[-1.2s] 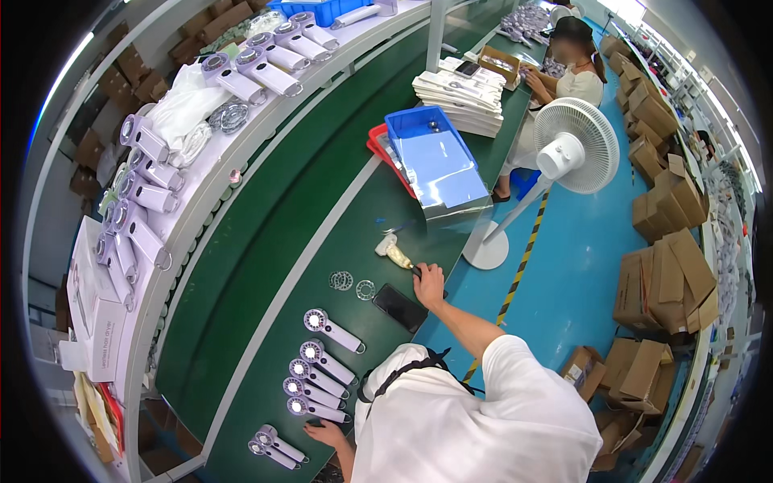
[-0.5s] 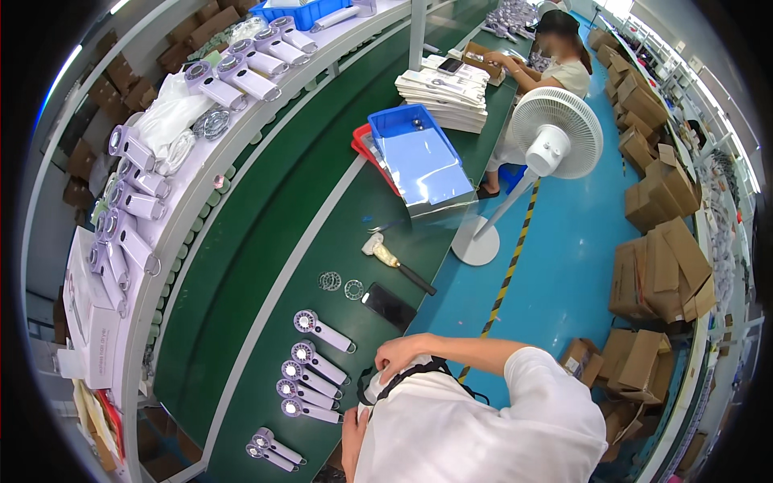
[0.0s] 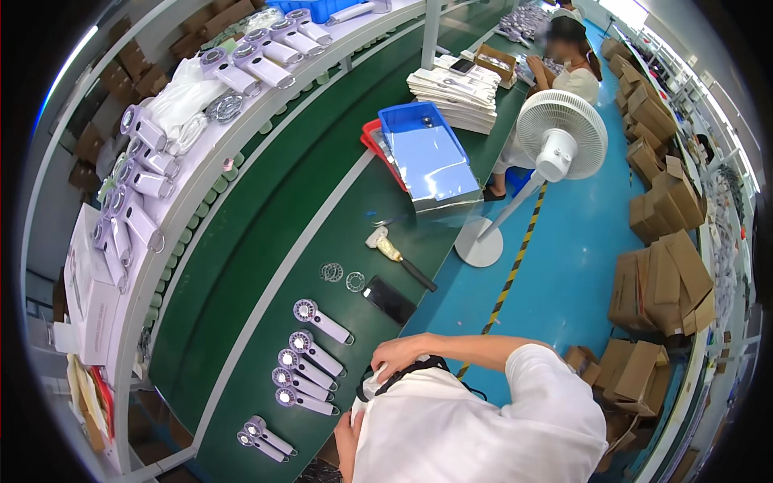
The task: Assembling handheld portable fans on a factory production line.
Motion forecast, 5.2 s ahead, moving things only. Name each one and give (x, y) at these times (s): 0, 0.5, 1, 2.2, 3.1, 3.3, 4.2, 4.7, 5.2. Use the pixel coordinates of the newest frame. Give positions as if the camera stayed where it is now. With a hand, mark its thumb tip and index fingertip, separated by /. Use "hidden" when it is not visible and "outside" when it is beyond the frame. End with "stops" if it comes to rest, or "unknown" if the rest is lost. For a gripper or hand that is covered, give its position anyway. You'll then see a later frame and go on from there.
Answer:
lavender handheld fan: (302, 401) (302, 401) (310, 402) (270, 387) (277, 386) (279, 386) (287, 377) (287, 377) (298, 386)
left hand: (363, 412)/(357, 414) (366, 397)/(367, 396) (310, 395)/(312, 403) (302, 370)/(293, 379) (300, 371)/(296, 379) (304, 370)/(298, 379) (309, 364)/(306, 371) (311, 365)/(306, 373) (309, 377)/(311, 380)
right hand: (383, 383)/(383, 373) (389, 359)/(390, 351) (357, 293)/(360, 292) (283, 368)/(263, 360) (285, 374)/(261, 346) (288, 373)/(263, 347) (296, 368)/(266, 339) (293, 369)/(274, 356) (366, 272)/(368, 261)

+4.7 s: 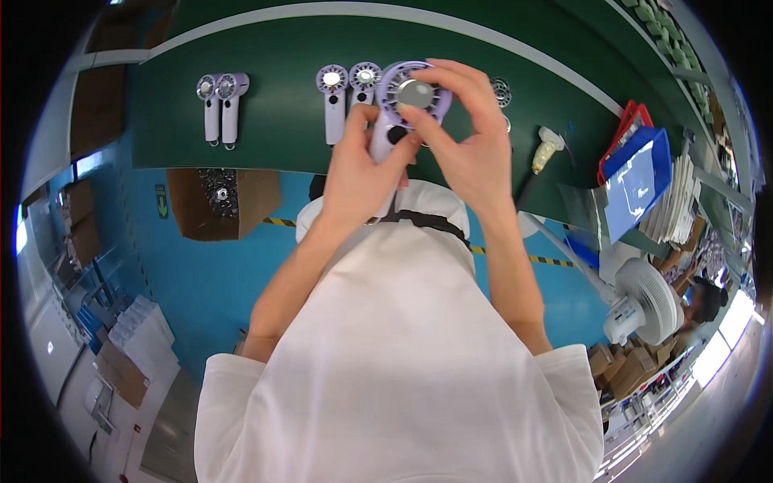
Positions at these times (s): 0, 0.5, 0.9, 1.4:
lavender handheld fan: (402, 121) (369, 131) (396, 133) (416, 152)
chrome fan grille ring: (505, 124) (493, 126) (504, 120) (447, 137)
left hand: (419, 137)/(391, 127) (388, 135)/(372, 130) (415, 139)/(391, 132) (436, 171)/(409, 153)
right hand: (407, 116)/(418, 79) (496, 127)/(507, 125) (510, 106)/(509, 99) (442, 121)/(447, 109)

